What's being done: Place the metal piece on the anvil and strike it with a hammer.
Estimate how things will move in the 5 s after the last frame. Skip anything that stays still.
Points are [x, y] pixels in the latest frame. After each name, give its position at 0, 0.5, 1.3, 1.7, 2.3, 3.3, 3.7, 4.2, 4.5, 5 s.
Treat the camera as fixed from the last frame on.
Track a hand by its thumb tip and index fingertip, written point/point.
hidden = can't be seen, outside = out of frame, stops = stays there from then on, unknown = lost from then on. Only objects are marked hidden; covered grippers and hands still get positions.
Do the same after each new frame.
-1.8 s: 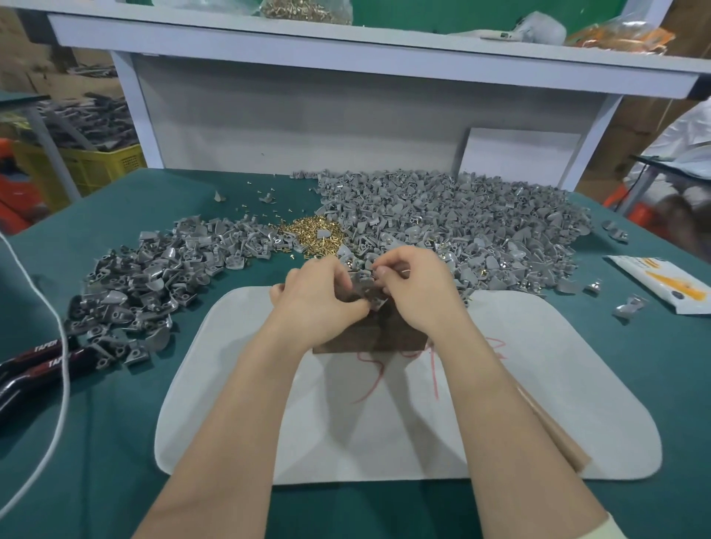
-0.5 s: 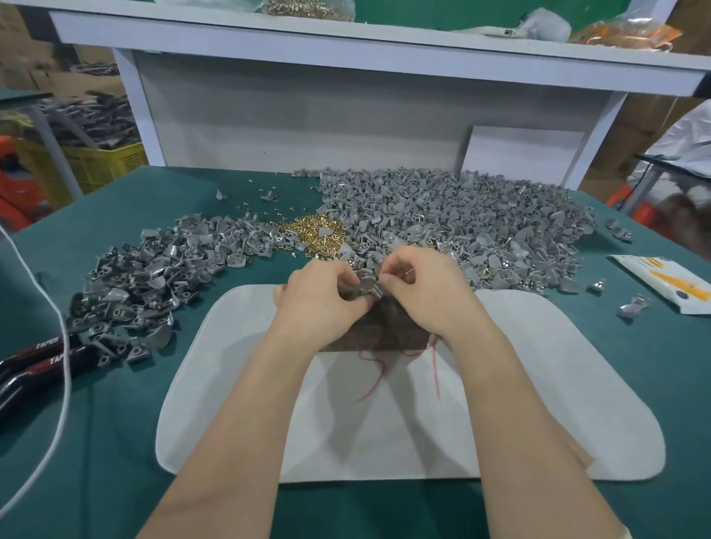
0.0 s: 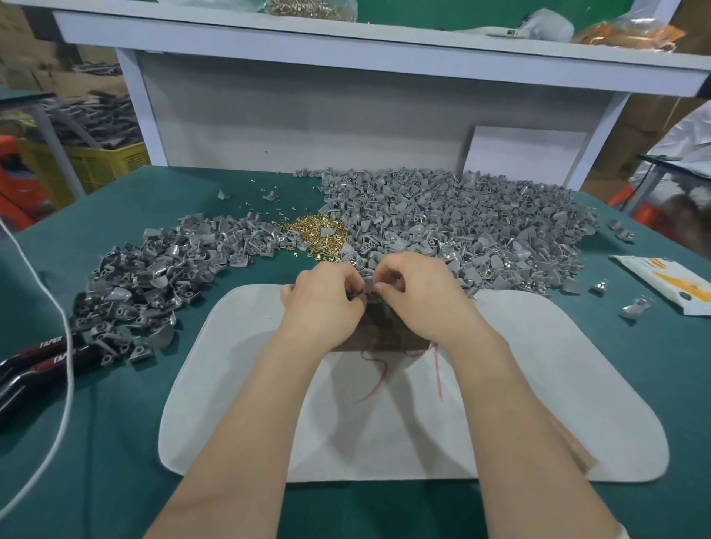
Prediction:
wooden-handled hammer: [574, 447] [574, 447] [574, 447] [574, 447] [447, 266] [441, 294] [439, 293] [424, 262] [405, 253] [387, 262]
small gray metal piece: [370, 289] [368, 289] [371, 290] [370, 290] [360, 282] [351, 287] [351, 288] [362, 289] [371, 287] [372, 289]
left hand: [360, 292]/[365, 291] [360, 289]/[366, 286] [360, 285]/[363, 289] [359, 284]/[360, 290] [351, 280]/[350, 286] [346, 284]/[343, 290] [345, 286]/[340, 294] [352, 290]/[349, 301] [370, 296]/[366, 303] [373, 294]/[367, 297]
right hand: [375, 282]/[371, 284] [371, 279]/[370, 284] [386, 277]/[369, 279] [402, 264]/[394, 266] [436, 276]/[438, 270] [408, 289]/[385, 253] [414, 288]/[390, 253] [428, 272]/[399, 238] [377, 283]/[383, 278] [376, 277]/[367, 258]

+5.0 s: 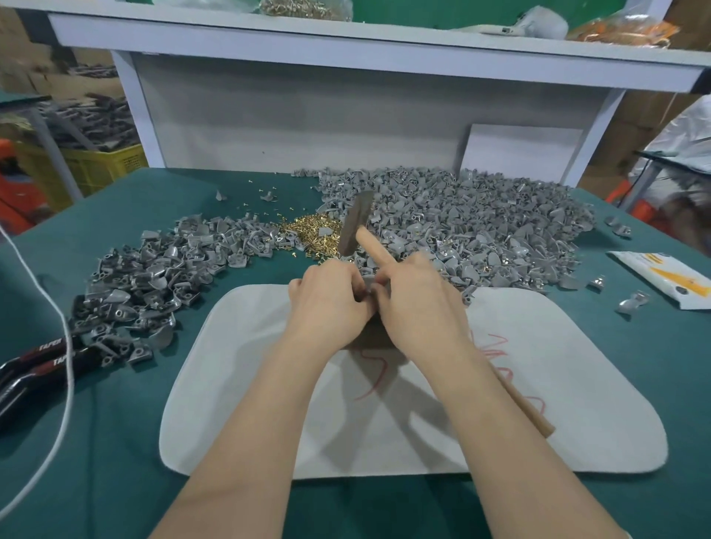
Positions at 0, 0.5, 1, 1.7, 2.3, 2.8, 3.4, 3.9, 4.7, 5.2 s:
wooden-handled hammer: [384, 260] [385, 257] [383, 254] [495, 364] stops
small gray metal piece: [370, 288] [370, 288] [369, 286] [372, 286] [379, 279] [379, 274] [378, 270] [367, 267] [371, 266] [375, 264]
left hand: [372, 293]/[366, 295] [371, 288]/[364, 294] [367, 295]/[363, 297] [369, 291]/[371, 291] [377, 279]/[383, 279] [373, 276]/[379, 274] [369, 274]/[379, 271] [360, 271]/[369, 268] [364, 268]/[374, 259] [370, 260]/[376, 273]
right hand: [374, 276]/[365, 257] [383, 277]/[377, 274] [379, 276]/[370, 276] [382, 283]/[377, 281] [386, 274]/[383, 280] [385, 269]/[384, 278] [387, 267]/[384, 276] [384, 266]/[368, 268] [382, 268]/[369, 262] [373, 268]/[375, 277]

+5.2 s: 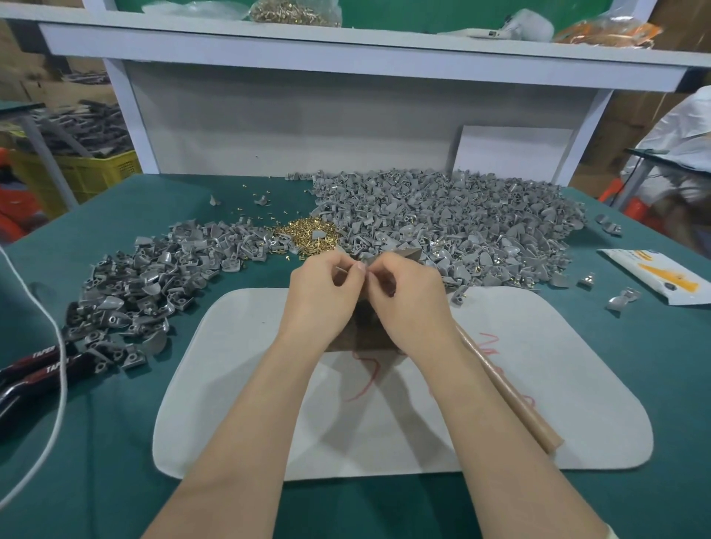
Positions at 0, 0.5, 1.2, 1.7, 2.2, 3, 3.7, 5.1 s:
small gray metal piece: [366, 267] [363, 271] [365, 268] [365, 273] [358, 280] [368, 289] stops
left hand: [361, 262]/[367, 275] [354, 264]/[362, 272] [363, 263]/[367, 276] [355, 274]/[361, 283] [353, 265]/[361, 276] [359, 294]/[368, 290] [360, 296]/[364, 293] [361, 294]/[363, 295]
right hand: [364, 270]/[366, 279] [364, 276]/[358, 272] [364, 275]/[360, 275] [360, 276]/[368, 286] [367, 273]/[361, 275] [385, 285]/[372, 280] [369, 286]/[364, 281] [372, 283]/[367, 281]

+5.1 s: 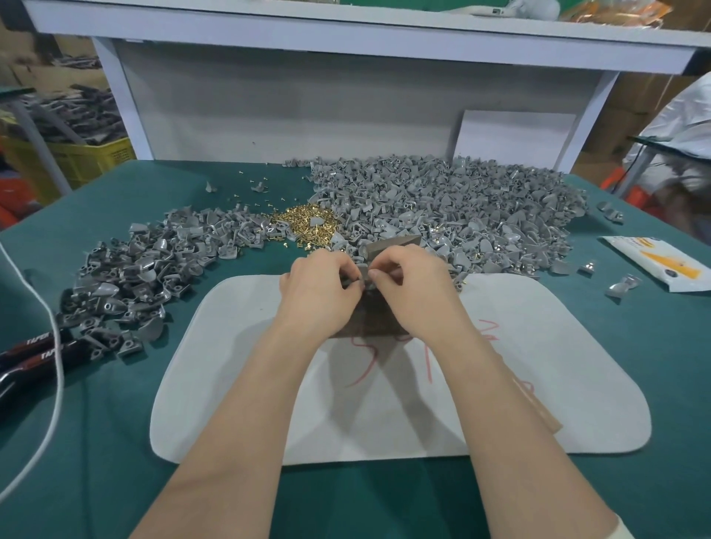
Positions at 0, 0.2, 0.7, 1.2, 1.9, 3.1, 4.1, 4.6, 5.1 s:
wooden-handled hammer: [531, 400] [531, 400] [425, 285] [427, 253] [418, 269] [382, 237] [386, 235] [374, 240] [376, 240]
small gray metal piece: [366, 276] [365, 275] [358, 276] [335, 272] [334, 271] [370, 278] stops
left hand: [360, 280]/[362, 281] [359, 278]/[363, 281] [348, 273]/[347, 280] [325, 267]/[320, 277] [325, 271]/[322, 281] [369, 280]/[360, 285] stops
right hand: [371, 269]/[366, 268] [371, 271]/[368, 273] [420, 282]/[435, 305] [409, 257]/[395, 214] [401, 272]/[377, 235] [382, 264]/[376, 264] [387, 266]/[371, 266] [371, 272]/[367, 270] [378, 271]/[371, 270]

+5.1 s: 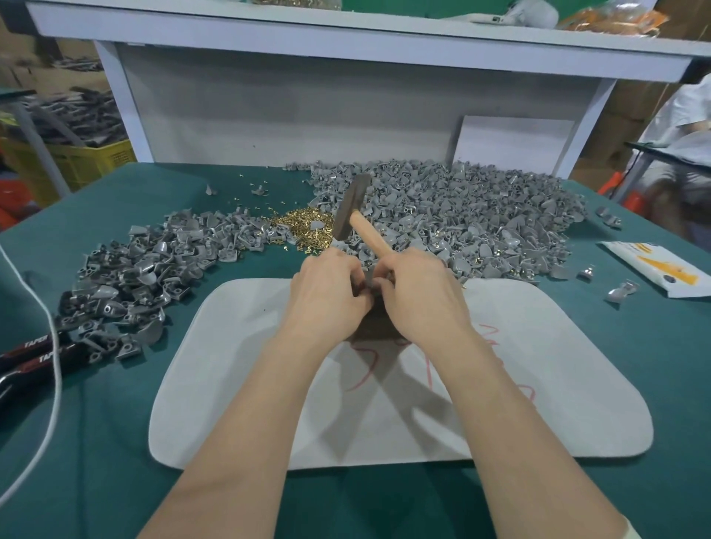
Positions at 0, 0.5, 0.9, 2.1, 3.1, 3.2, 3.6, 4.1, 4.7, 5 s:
wooden-handled hammer: [378, 244] [371, 244] [395, 239] [396, 251] [422, 243] [424, 244] [432, 263] [428, 287] [401, 287] [401, 287]
small gray metal piece: [370, 282] [368, 278] [359, 279] [378, 287] [360, 280] [354, 279] [353, 280] [296, 225] [250, 217] [256, 214]
left hand: [370, 288]/[362, 291] [370, 287]/[361, 289] [354, 283]/[349, 288] [379, 292]/[375, 292] [351, 280]/[351, 286] [340, 279]/[340, 282] [341, 280]/[341, 284] [291, 226]/[291, 233] [255, 230]/[254, 229] [262, 226]/[258, 227]
right hand: [379, 275]/[371, 274] [383, 274]/[371, 270] [402, 261]/[383, 229] [378, 280]/[378, 281] [417, 268]/[395, 233] [420, 266]/[409, 221] [417, 276]/[400, 233] [423, 279]/[427, 293] [311, 259]/[306, 258] [309, 256]/[310, 251]

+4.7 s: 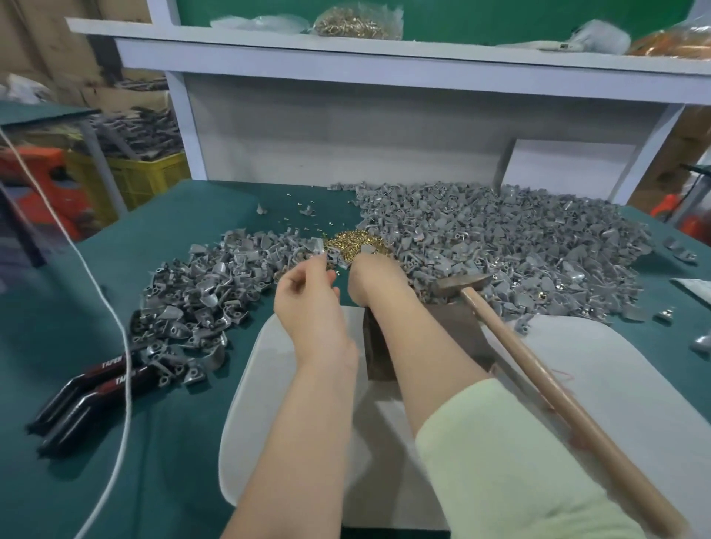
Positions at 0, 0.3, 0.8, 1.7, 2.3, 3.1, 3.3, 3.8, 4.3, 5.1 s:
small gray metal piece: [317, 247] [324, 245] [330, 247] [442, 310] [431, 304] [440, 323] [441, 323] [434, 318] [432, 318] [428, 315]
left hand: [320, 259]/[320, 259] [327, 256]/[325, 258] [332, 259]/[330, 259] [431, 309]/[435, 306] [437, 302]/[446, 301] [434, 326]/[437, 315] [433, 324]/[438, 323] [426, 321]/[430, 321] [426, 324]/[425, 321] [423, 323]/[423, 326]
right hand: [364, 286]/[359, 285] [361, 283]/[361, 276] [357, 283]/[355, 282] [450, 273]/[443, 269] [444, 295]/[444, 285] [445, 309]/[450, 317] [441, 313]/[446, 321] [441, 315]/[439, 318] [439, 313]/[435, 313] [434, 312]/[431, 312]

